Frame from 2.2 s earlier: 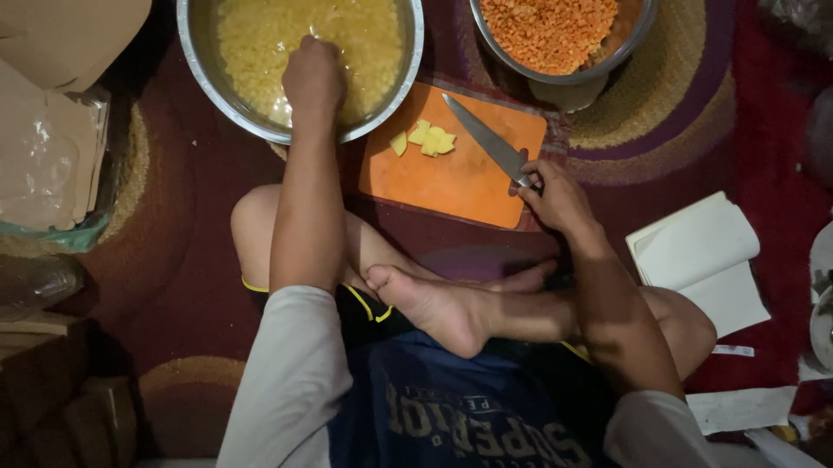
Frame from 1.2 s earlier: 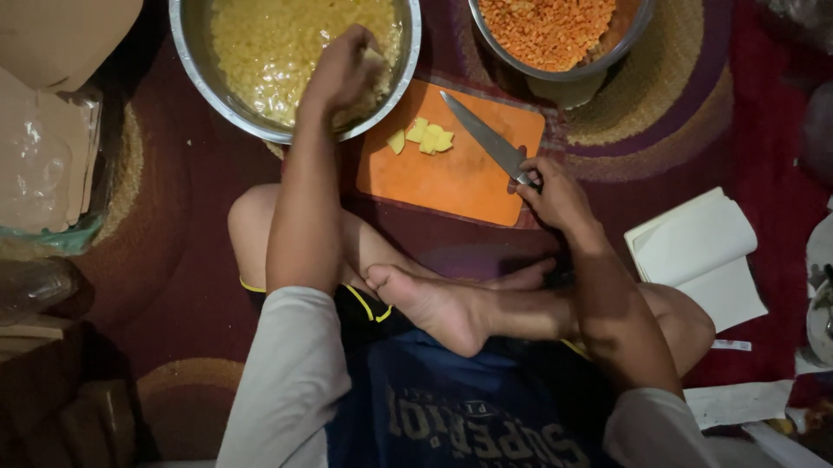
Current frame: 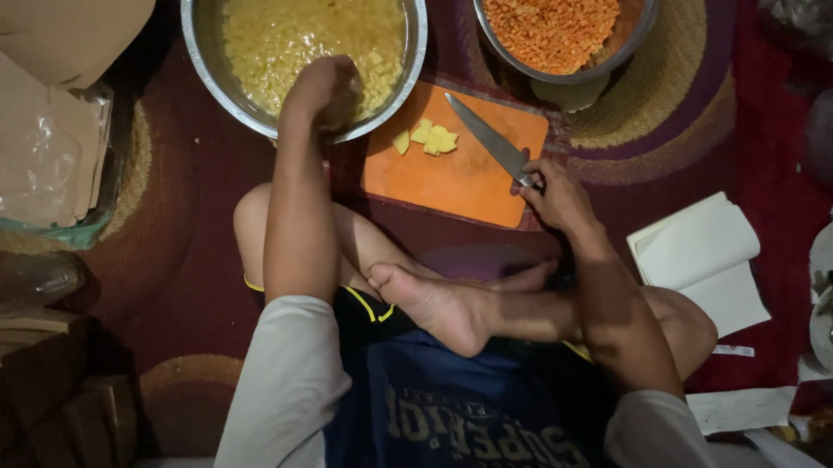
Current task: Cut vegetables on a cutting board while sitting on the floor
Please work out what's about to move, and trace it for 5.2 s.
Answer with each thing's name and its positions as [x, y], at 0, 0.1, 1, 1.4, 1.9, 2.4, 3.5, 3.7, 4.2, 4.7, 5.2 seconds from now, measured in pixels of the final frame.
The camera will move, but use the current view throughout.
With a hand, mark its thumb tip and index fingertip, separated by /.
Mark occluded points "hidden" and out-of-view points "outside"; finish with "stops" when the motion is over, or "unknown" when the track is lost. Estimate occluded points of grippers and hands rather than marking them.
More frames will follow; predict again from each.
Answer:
left hand: [347, 83]/[362, 88] [346, 71]/[360, 75] [361, 53]/[366, 53] [346, 75]/[352, 78] [358, 59]/[368, 45] [363, 79]/[373, 69] [431, 131]/[440, 124] [409, 99]/[414, 96] [336, 72]/[349, 53] [326, 45]/[325, 35] [355, 68]/[334, 64]

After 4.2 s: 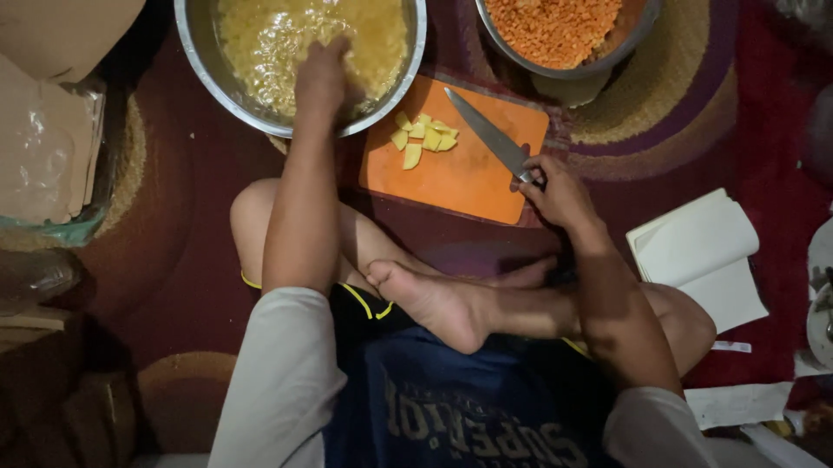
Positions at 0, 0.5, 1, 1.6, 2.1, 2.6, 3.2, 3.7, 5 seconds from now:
left hand: [332, 64]/[345, 44] [322, 36]/[320, 26] [351, 60]/[330, 55] [310, 77]/[318, 75] [323, 24]/[333, 30] [353, 26]/[357, 25] [416, 87]/[430, 99] [388, 97]/[405, 81] [426, 126]/[432, 123]

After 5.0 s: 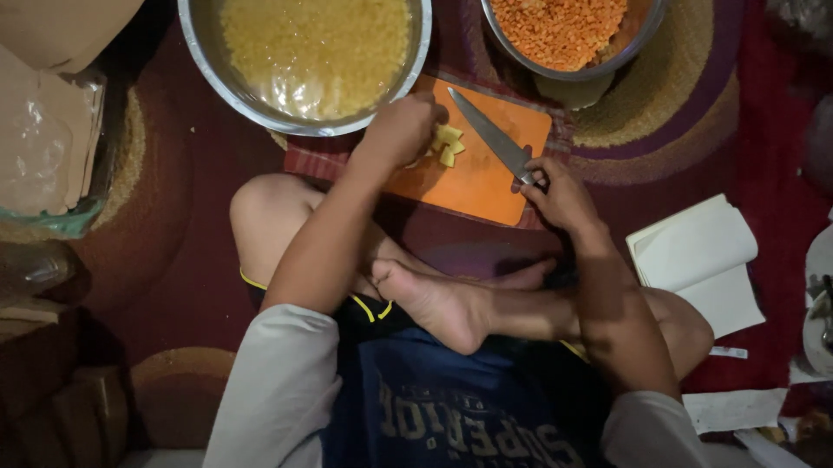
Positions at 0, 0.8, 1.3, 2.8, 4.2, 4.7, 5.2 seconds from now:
left hand: [430, 127]/[437, 124] [335, 86]/[353, 72] [334, 98]/[331, 87] [340, 52]/[295, 18] [350, 63]/[344, 46] [377, 81]/[377, 49] [347, 24]/[360, 43]

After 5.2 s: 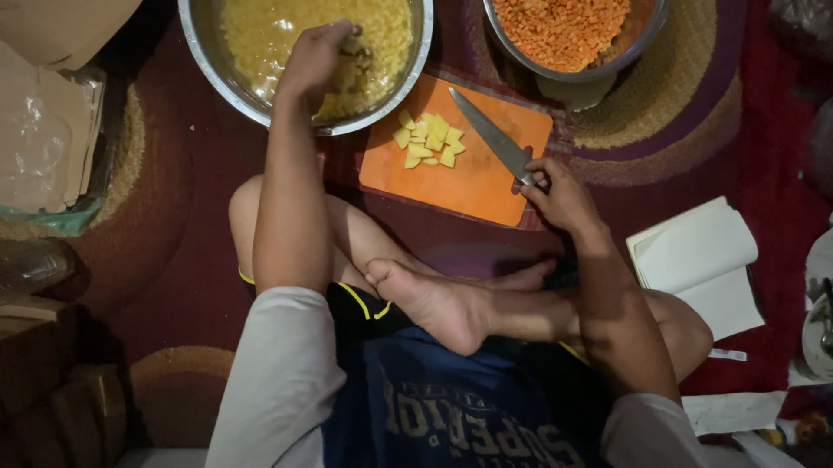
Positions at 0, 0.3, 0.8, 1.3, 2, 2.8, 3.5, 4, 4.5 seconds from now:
left hand: [347, 21]/[361, 40] [342, 42]/[357, 46] [359, 90]/[372, 83] [341, 77]/[344, 72] [439, 139]/[440, 140] [347, 48]/[355, 26] [352, 84]/[354, 68] [328, 57]/[339, 58] [484, 155]/[480, 159]

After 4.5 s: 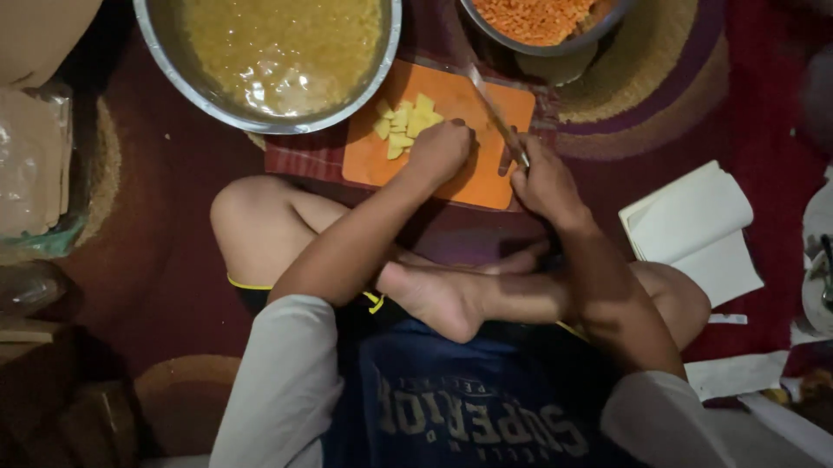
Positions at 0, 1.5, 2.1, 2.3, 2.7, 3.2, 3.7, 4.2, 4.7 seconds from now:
kitchen knife with black handle: [500, 122] [478, 122] [475, 117] [477, 119] [474, 117] [474, 119] [473, 118] [489, 125] [500, 126]
left hand: [467, 140]/[465, 144] [470, 135]/[465, 138] [470, 140]/[464, 141] [469, 141]/[463, 141] [473, 147]/[463, 149] [475, 150]/[463, 149] [478, 159]/[465, 156] [484, 156]/[479, 150] [479, 160]/[483, 150]
right hand: [513, 168]/[512, 137] [498, 171]/[494, 143] [492, 166]/[491, 134] [497, 166]/[490, 136] [490, 165]/[488, 135] [487, 166]/[483, 137] [486, 166]/[485, 135] [513, 166]/[519, 144] [525, 163]/[526, 147]

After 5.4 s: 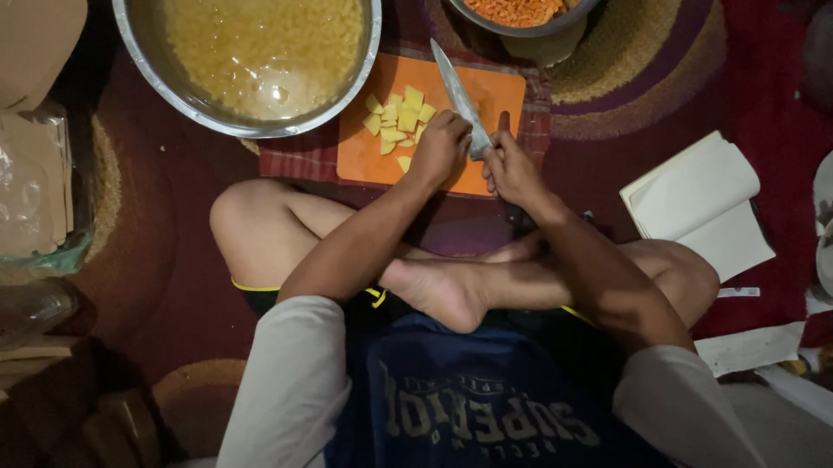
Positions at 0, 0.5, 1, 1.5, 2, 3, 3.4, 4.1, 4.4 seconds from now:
kitchen knife with black handle: [467, 114] [427, 79] [426, 75] [489, 147] [488, 145] [489, 151] [489, 120] [488, 130] [487, 129]
left hand: [471, 139]/[470, 134] [425, 100]/[429, 100] [252, 26]/[253, 15] outside outside [302, 17]/[312, 7] [463, 134]/[467, 128] [473, 135]/[472, 132] [474, 136]/[469, 137]
right hand: [488, 150]/[485, 148] [454, 115]/[459, 120] [463, 127]/[463, 109] [527, 190]/[528, 170] [525, 182]/[523, 166] [523, 186]/[521, 168] [520, 173]/[512, 138] [514, 177]/[502, 145] [513, 174]/[501, 142]

